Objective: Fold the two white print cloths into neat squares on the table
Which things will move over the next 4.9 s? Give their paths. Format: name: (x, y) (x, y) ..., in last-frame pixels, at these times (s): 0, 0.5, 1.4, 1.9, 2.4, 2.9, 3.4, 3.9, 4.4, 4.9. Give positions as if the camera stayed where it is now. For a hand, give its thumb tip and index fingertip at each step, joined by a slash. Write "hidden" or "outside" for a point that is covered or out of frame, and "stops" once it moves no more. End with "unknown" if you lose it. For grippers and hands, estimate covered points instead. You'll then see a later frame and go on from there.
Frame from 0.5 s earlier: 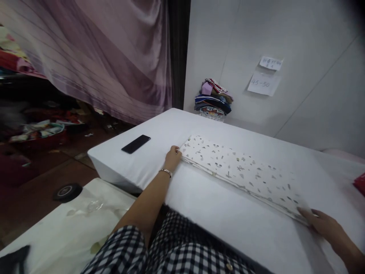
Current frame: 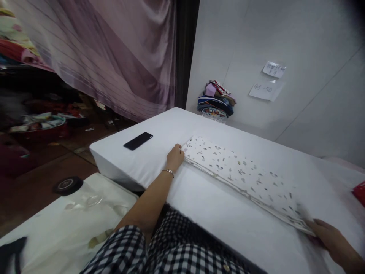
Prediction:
white printed cloth: (240, 173) (238, 171) (240, 170) (240, 170) (240, 170) (240, 170) (240, 170) (240, 170) (235, 165) (237, 165)
left hand: (180, 151)/(181, 147) (180, 153)/(182, 149) (209, 168)/(209, 167) (205, 167)/(209, 168) (201, 167)/(203, 169) (190, 161)/(193, 162) (183, 158)/(186, 158) (190, 152)/(185, 157) (188, 152)/(185, 148) (188, 152)/(185, 149)
right hand: (302, 216)/(308, 221) (282, 205)/(281, 202) (233, 181)/(230, 178) (235, 182)/(230, 178) (237, 183)/(229, 179) (236, 188)/(229, 178) (236, 189)/(227, 178) (289, 207)/(285, 199) (283, 178)/(291, 181) (291, 176)/(299, 175)

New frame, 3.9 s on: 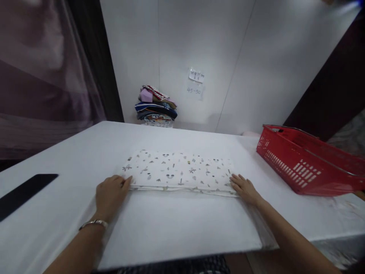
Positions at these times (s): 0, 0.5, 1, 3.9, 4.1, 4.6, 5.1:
left hand: (130, 178)/(126, 187) (127, 179)/(123, 175) (128, 179)/(124, 176) (131, 182)/(131, 179) (131, 183)/(132, 179) (132, 185)/(133, 180) (147, 187)/(148, 179)
right hand: (232, 184)/(229, 178) (224, 162)/(230, 161) (228, 158)/(232, 155) (240, 190)/(245, 192) (243, 188)/(245, 189) (247, 188)/(249, 185) unknown

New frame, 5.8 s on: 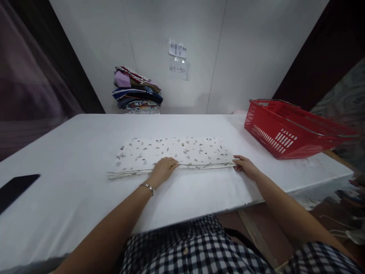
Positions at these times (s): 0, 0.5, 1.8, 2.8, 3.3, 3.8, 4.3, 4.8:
left hand: (178, 164)/(178, 167) (177, 167)/(175, 167) (155, 155)/(155, 148) (147, 147)/(145, 140) (148, 146)/(147, 139) (153, 153)/(154, 145) (147, 157)/(150, 147) (141, 169)/(145, 160)
right hand: (232, 161)/(232, 157) (232, 161)/(232, 158) (198, 150)/(194, 146) (182, 150)/(176, 143) (194, 147)/(189, 139) (212, 142)/(210, 137) (226, 144)/(223, 140) (229, 161)/(224, 157)

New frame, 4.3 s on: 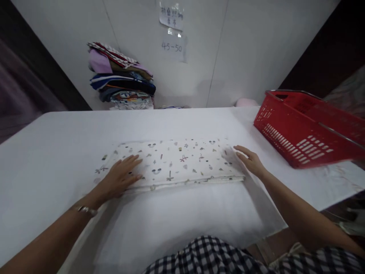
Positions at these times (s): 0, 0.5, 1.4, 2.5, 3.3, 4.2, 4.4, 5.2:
left hand: (138, 176)/(141, 161) (130, 196)/(136, 180) (154, 190)/(157, 181) (152, 188)/(154, 187) (151, 185)/(151, 186) (172, 180)/(169, 168) (172, 179)/(170, 169) (182, 180)/(178, 168)
right hand: (237, 154)/(233, 148) (241, 178)/(234, 171) (206, 186)/(199, 181) (183, 174)/(179, 176) (169, 175)/(166, 177) (167, 179)/(163, 183) (167, 180)/(163, 183) (168, 173)/(164, 176)

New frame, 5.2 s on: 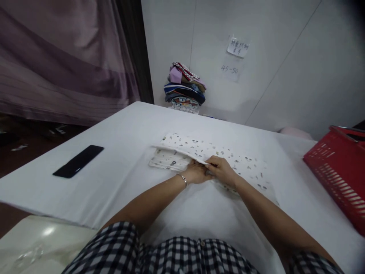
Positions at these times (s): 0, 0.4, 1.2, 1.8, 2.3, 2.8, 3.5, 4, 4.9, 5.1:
white printed cloth: (209, 158) (211, 157) (209, 157) (204, 158) (205, 159) (193, 158) (195, 157) (196, 158) stops
left hand: (214, 177)/(211, 167) (218, 180)/(213, 174) (218, 177)/(217, 172) (157, 167)/(166, 158) (151, 167)/(162, 161) (151, 157)/(149, 151) (149, 163)/(152, 154) (152, 164)/(153, 151) (152, 160)/(150, 152) (150, 160)/(149, 150)
right hand: (208, 165)/(203, 166) (207, 165)/(206, 169) (207, 162)/(202, 159) (198, 151)/(198, 152) (199, 145)/(200, 145) unknown

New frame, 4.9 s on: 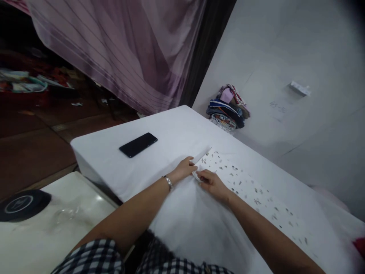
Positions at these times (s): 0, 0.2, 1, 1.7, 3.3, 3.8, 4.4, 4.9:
white printed cloth: (237, 184) (238, 184) (245, 191) (245, 191) (247, 197) (260, 219) (242, 211) (239, 210)
left hand: (198, 168)/(194, 158) (196, 167)/(194, 156) (200, 164)/(200, 153) (218, 175)/(214, 162) (216, 158)/(207, 154) (218, 179)/(208, 164) (227, 178)/(223, 166) (227, 179)/(224, 166)
right hand: (201, 182)/(197, 177) (218, 180)/(215, 174) (223, 205)/(224, 186) (272, 242)/(274, 224) (313, 248)/(305, 241) (334, 265)/(331, 260) (318, 230)/(318, 232) (318, 231)/(320, 231)

